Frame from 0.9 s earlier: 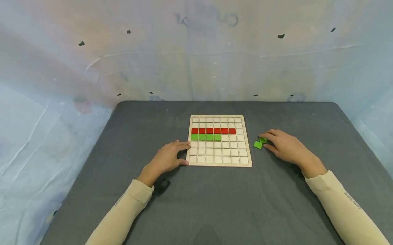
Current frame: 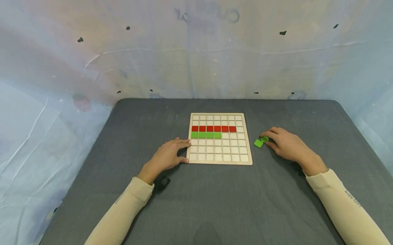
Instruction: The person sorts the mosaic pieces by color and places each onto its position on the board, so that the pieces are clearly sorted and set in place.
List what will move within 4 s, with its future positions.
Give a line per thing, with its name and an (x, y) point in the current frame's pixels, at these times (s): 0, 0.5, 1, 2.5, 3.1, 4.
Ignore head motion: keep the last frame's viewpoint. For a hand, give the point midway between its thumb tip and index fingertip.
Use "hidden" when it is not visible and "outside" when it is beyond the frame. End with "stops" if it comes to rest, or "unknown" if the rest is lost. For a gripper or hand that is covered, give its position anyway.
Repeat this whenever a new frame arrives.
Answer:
green square mosaic tile: (265, 139) (264, 139) (265, 139) (260, 140) (248, 140) (235, 137)
right hand: (262, 140) (262, 140) (262, 140) (257, 141) (245, 142) (231, 139)

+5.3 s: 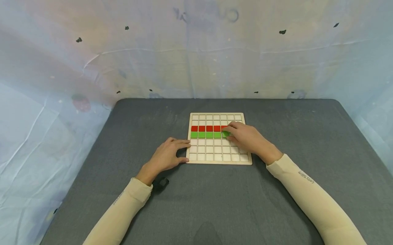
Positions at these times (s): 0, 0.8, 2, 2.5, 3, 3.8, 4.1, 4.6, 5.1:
right hand: (223, 136) (222, 137) (224, 137) (245, 139) (255, 144) stops

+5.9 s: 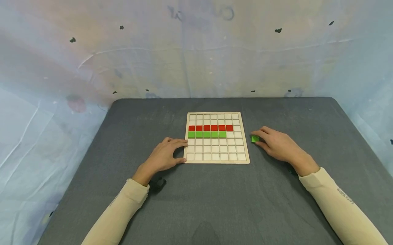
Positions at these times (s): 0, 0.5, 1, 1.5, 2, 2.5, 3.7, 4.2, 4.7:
green square mosaic tile: (255, 139) (251, 138) (248, 137) (245, 135) (241, 134) (236, 133) (230, 134) stops
right hand: (252, 140) (248, 139) (245, 138) (242, 137) (237, 136) (232, 135) (227, 136) stops

